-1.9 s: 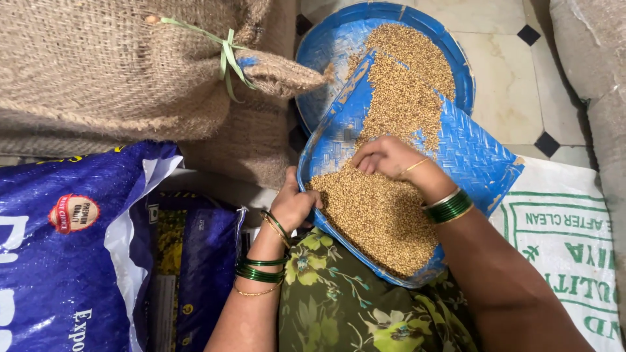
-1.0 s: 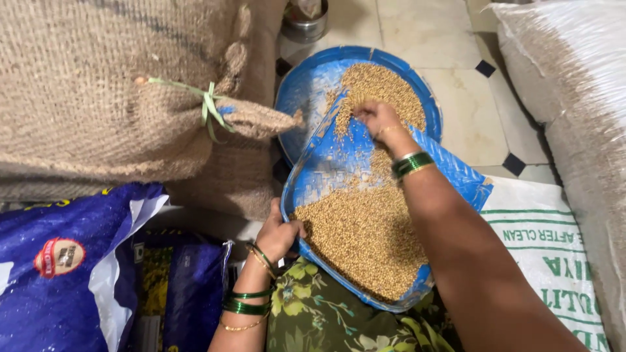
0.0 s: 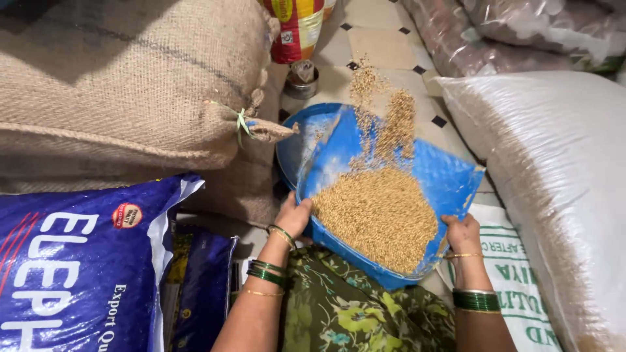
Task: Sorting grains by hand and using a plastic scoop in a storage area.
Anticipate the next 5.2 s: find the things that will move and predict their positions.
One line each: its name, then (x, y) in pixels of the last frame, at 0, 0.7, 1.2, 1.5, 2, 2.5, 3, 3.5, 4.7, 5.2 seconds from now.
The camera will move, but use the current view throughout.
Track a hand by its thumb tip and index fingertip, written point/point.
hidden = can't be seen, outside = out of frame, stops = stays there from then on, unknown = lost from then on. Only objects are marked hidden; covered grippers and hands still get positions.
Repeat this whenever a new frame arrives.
blue winnowing scoop: (386, 198) (391, 213) (384, 244) (412, 227) (438, 232) (497, 178) (442, 213) (443, 213) (442, 202) (466, 206)
left hand: (310, 198)/(305, 189) (319, 215)/(309, 213) (308, 251)/(300, 243) (318, 258)/(309, 240) (351, 218)/(356, 220) (386, 178)/(379, 170) (377, 194)/(369, 201) (376, 193)/(368, 197) (370, 187)/(366, 197) (371, 201)/(368, 211)
right hand: (446, 216)/(449, 212) (456, 222)/(453, 219) (452, 241)/(449, 237) (484, 254)/(483, 239) (527, 272)/(518, 251) (568, 249)/(555, 244) (503, 257)/(505, 250) (496, 250)/(499, 247) (497, 242)/(500, 240) (512, 268)/(516, 273)

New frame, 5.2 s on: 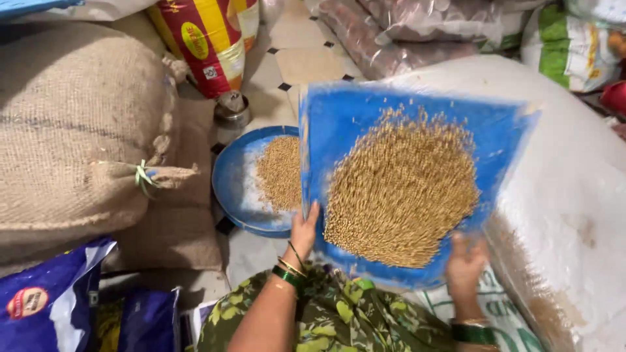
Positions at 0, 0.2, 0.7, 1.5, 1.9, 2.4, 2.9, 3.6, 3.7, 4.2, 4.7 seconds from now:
blue winnowing scoop: (406, 184) (385, 189) (388, 186) (399, 158) (392, 189) (381, 191) (411, 150) (385, 191) (383, 193) (386, 175) (394, 168)
left hand: (319, 199)/(321, 209) (320, 189)/(317, 197) (320, 186)/(313, 191) (320, 167)/(316, 168) (323, 184)/(321, 192) (312, 198)/(309, 197) (320, 178)/(321, 176) (318, 204)/(317, 204) (320, 200)/(317, 201) (320, 182)/(310, 184) (315, 192)/(316, 192)
right hand: (457, 233)/(462, 236) (441, 216)/(442, 217) (438, 213)/(441, 210) (451, 203)/(450, 202) (442, 212)/(444, 214) (439, 220)/(441, 226) (455, 208)/(456, 212) (435, 227)/(440, 224) (433, 223)/(435, 220) (437, 204)/(440, 203) (442, 218)/(444, 218)

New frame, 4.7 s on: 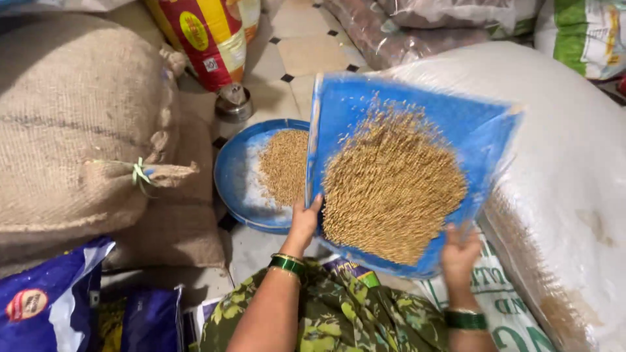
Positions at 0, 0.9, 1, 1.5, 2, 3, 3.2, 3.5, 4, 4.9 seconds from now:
blue winnowing scoop: (403, 174) (408, 167) (422, 163) (402, 206) (414, 298) (408, 298) (408, 298) (408, 298) (407, 298) (414, 296)
left hand: (323, 196)/(324, 197) (332, 177)/(330, 179) (332, 180)/(332, 180) (320, 217)/(323, 216) (342, 236)/(347, 227) (340, 242)/(345, 232) stops
right hand: (452, 226)/(454, 226) (460, 214)/(460, 216) (471, 220)/(471, 222) (462, 253)/(465, 253) outside (404, 255)/(404, 253) (394, 263)/(394, 261) (386, 269)/(389, 270) (389, 259)/(393, 256) (388, 279)/(382, 269)

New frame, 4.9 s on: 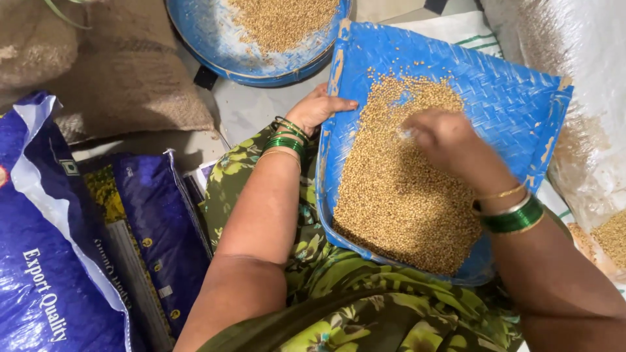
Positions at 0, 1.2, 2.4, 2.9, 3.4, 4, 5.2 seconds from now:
left hand: (355, 105)/(358, 90) (357, 106)/(359, 92) (358, 107)/(361, 93) (359, 105)/(363, 94) (360, 105)/(364, 92) (361, 106)/(363, 91) (367, 110)/(366, 109)
right hand: (414, 132)/(406, 124) (388, 166)/(380, 160) (393, 158)/(392, 159) (376, 179)/(372, 173) (368, 173)/(371, 173) (349, 186)/(358, 187) (373, 107)/(374, 108)

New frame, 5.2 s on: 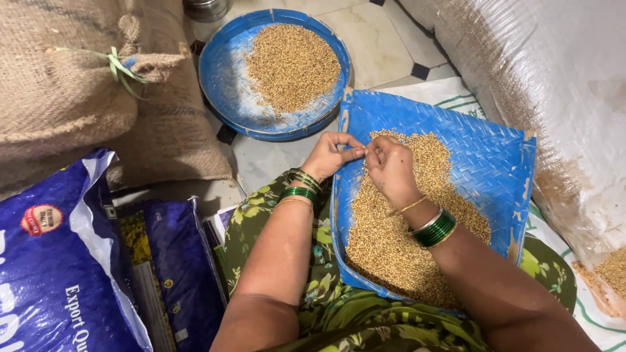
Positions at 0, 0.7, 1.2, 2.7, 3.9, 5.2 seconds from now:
left hand: (364, 153)/(364, 151) (358, 150)/(361, 148) (351, 150)/(330, 100) (346, 151)/(337, 107) (353, 146)/(356, 138) (350, 146)/(353, 142)
right hand: (369, 150)/(370, 150) (371, 163)/(369, 163) (368, 227)/(355, 217) (399, 144)/(399, 141) (410, 139)/(426, 121) (372, 218)/(363, 215)

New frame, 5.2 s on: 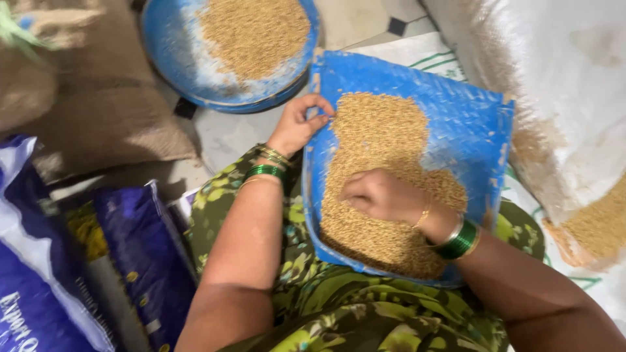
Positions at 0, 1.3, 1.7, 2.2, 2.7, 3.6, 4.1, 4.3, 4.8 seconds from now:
blue winnowing scoop: (405, 168) (411, 169) (410, 171) (413, 175) (413, 174) (416, 166) stops
left hand: (332, 120)/(334, 114) (331, 121)/(334, 114) (332, 123)/(334, 114) (342, 126)/(341, 116) (341, 130)/(342, 117) (335, 127)/(329, 67) (332, 128)/(337, 77) (333, 129)/(333, 73) (337, 124)/(339, 78)
right hand: (356, 196)/(347, 194) (369, 153)/(369, 149) (364, 147)/(364, 146) (344, 129)/(345, 130) (344, 117)/(347, 119) (393, 165)/(369, 155) (335, 224)/(340, 217) (369, 166)/(367, 165) (360, 206)/(339, 195)

